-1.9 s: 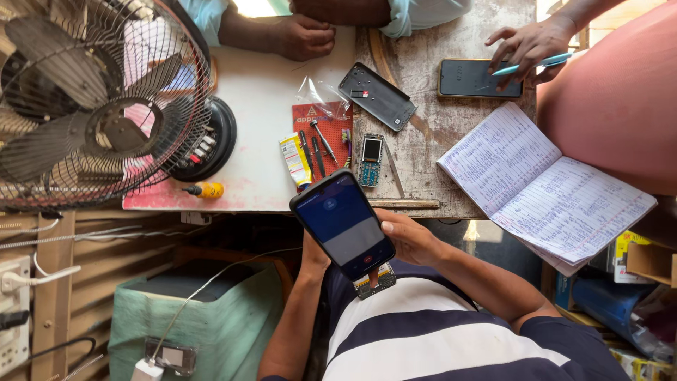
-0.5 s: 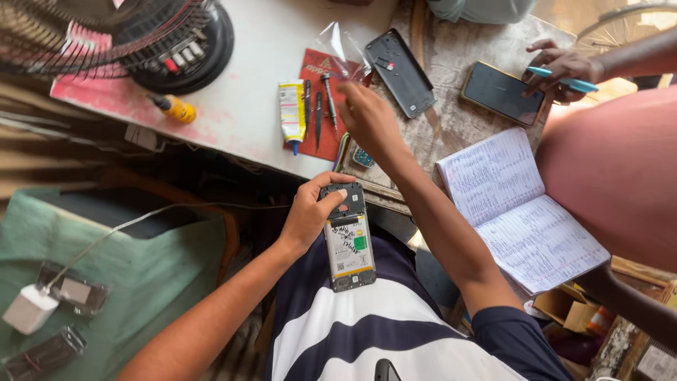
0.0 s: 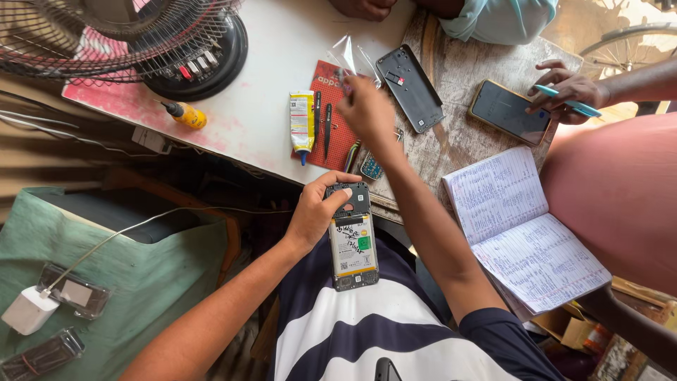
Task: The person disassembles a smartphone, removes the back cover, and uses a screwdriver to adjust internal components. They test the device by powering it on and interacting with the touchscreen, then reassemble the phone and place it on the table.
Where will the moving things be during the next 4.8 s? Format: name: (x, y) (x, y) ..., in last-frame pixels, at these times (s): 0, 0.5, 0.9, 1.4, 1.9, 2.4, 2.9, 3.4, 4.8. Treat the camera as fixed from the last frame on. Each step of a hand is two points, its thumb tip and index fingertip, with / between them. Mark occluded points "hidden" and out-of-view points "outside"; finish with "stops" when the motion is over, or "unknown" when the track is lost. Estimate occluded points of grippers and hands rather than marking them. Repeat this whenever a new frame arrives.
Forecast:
precision screwdriver: (345, 85) (412, 81) (411, 83) (391, 187) (383, 193) (426, 202) (418, 201) (408, 199) (400, 205)
left hand: (348, 191)/(360, 182) (343, 180)/(363, 179) (344, 180)/(364, 179) (362, 192)/(372, 180) (359, 197)/(369, 187) (362, 201)/(371, 190) stops
right hand: (343, 102)/(351, 81) (409, 92)/(415, 85) (408, 93)/(415, 92) (374, 192)/(386, 185) (373, 200)/(371, 190) (407, 202)/(459, 201) (394, 199)/(444, 201) (397, 207)/(432, 202) (410, 219)/(427, 209)

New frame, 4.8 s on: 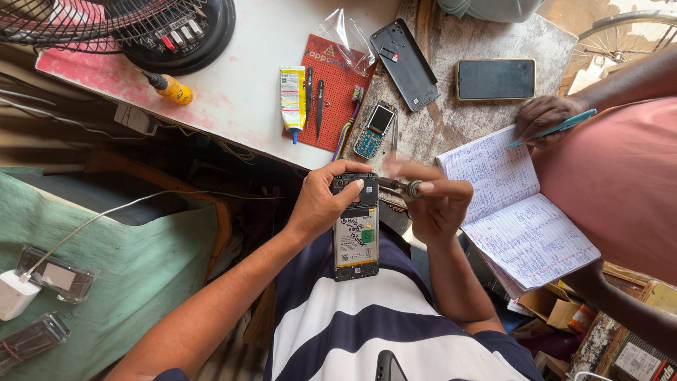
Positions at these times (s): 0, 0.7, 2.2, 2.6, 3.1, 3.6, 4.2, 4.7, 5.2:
opened smartphone with exposed battery: (355, 226) (351, 227) (344, 219) stops
precision screwdriver: (398, 185) (423, 51) (384, 178) (402, 159) (410, 170) (396, 168) (393, 179) (393, 178) (420, 163)
left hand: (361, 185)/(370, 171) (355, 184)/(365, 172) (347, 175)/(357, 163) stops
right hand: (410, 198)/(427, 187) (415, 50)/(422, 44) (365, 176)/(368, 169) (394, 169)/(398, 142) (398, 170)/(443, 167) (394, 177)/(428, 166) (398, 193)/(420, 180) (397, 198)/(423, 178) (465, 159)/(451, 147)

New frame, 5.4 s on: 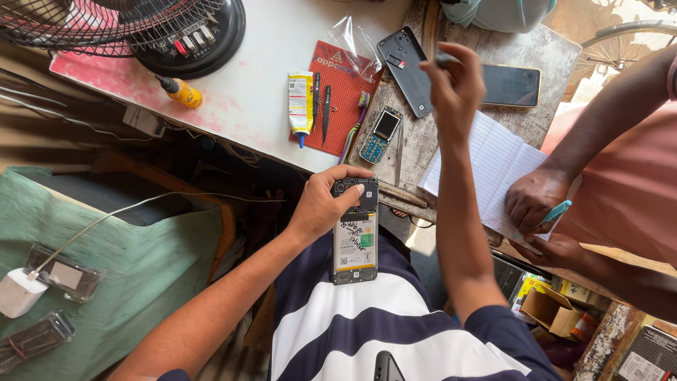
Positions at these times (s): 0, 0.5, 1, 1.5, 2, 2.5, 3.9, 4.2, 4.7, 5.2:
precision screwdriver: (438, 61) (406, 41) (407, 42) (409, 43) (370, 175) (369, 181) (377, 184) (375, 182) (379, 181) (388, 189)
left hand: (362, 188)/(371, 177) (347, 178)/(362, 171) (327, 158)/(358, 172) (324, 160)/(355, 173) (327, 155)/(357, 170) (327, 157)/(359, 172) (329, 157)/(362, 173) (330, 158)/(363, 174) stops
right hand: (432, 64)/(443, 48) (400, 48)/(414, 46) (400, 47)/(414, 47) (403, 48)/(414, 46) (360, 180)/(359, 170) (355, 182)/(351, 172) (382, 195)/(404, 184) stops

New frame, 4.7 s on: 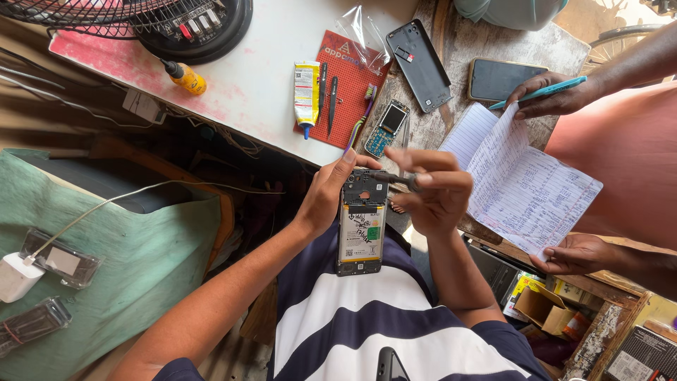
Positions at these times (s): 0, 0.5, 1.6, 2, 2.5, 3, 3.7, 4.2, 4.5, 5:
opened smartphone with exposed battery: (362, 222) (363, 224) (359, 212) (355, 203) (343, 183) (340, 181) (353, 204) (368, 216) (368, 216) (355, 209)
precision screwdriver: (394, 178) (403, 186) (434, 55) (442, 63) (415, 98) (374, 87) (414, 238) hidden hidden hidden
small SIM card tray: (404, 54) (404, 54) (404, 54) (418, 55) (385, 70) (358, 82) (365, 70) stops
left hand: (346, 152)/(378, 172) (348, 155)/(378, 172) (339, 139)/(371, 160) (339, 128)/(370, 152) (326, 102)/(345, 125) (320, 101)/(342, 125) (337, 132)/(357, 153) (359, 144)/(385, 165) (362, 142)/(387, 165) (352, 132)/(376, 160)
right hand: (398, 191)/(424, 178) (399, 190)/(422, 182) (418, 60)/(426, 56) (426, 70)/(431, 68) (405, 99)/(410, 94) (367, 94)/(376, 93) (413, 245)/(404, 238) (491, 178)/(491, 167) (541, 147)/(545, 133) (561, 135)/(567, 122)

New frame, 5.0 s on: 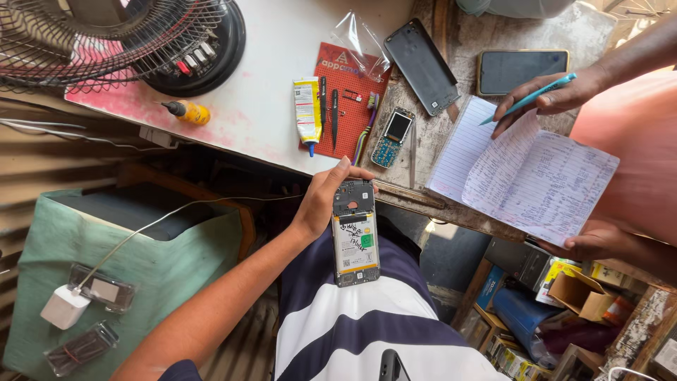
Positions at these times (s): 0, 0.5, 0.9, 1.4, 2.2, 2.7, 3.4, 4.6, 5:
opened smartphone with exposed battery: (355, 233) (341, 226) (345, 224) (349, 225) (351, 225) (356, 230) stops
left hand: (342, 159)/(371, 180) (328, 151)/(358, 170) (333, 150)/(362, 171) (336, 151)/(365, 171) (333, 149)/(364, 169) (340, 154)/(370, 173) stops
right hand: (567, 124)/(571, 109) (574, 118)/(579, 102) (597, 126)/(603, 110) (606, 145)/(611, 129) (599, 149)/(601, 135) (606, 148)/(607, 135) (606, 149)/(604, 136) (608, 148)/(605, 135) (612, 150)/(609, 136)

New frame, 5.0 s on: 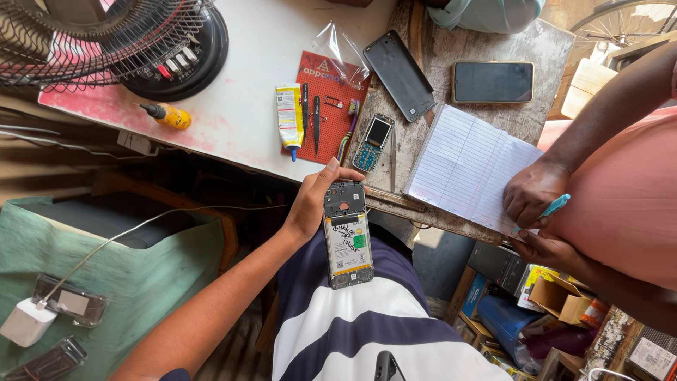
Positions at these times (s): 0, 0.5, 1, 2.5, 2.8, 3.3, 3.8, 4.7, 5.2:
opened smartphone with exposed battery: (348, 234) (346, 238) (350, 238) (327, 244) (326, 244) (328, 243) (329, 240) stops
precision screwdriver: hidden hidden hidden (383, 78) (423, 68) (424, 71) (425, 72) (442, 145) (414, 201)
left hand: (331, 161)/(362, 180) (327, 166)/(359, 185) (329, 166)/(361, 183) (292, 177)/(332, 188) (288, 177)/(332, 188) (292, 176)/(333, 187) (293, 172)/(335, 184) (291, 172)/(334, 182) (279, 171)/(329, 180)
right hand: (589, 158)/(587, 146) (590, 155)/(585, 142) (541, 170)/(535, 161) (376, 85)/(380, 76) (403, 82)/(421, 71) (393, 99)/(428, 64) (395, 96)/(427, 66) (423, 138)/(419, 133) (401, 191)/(399, 193)

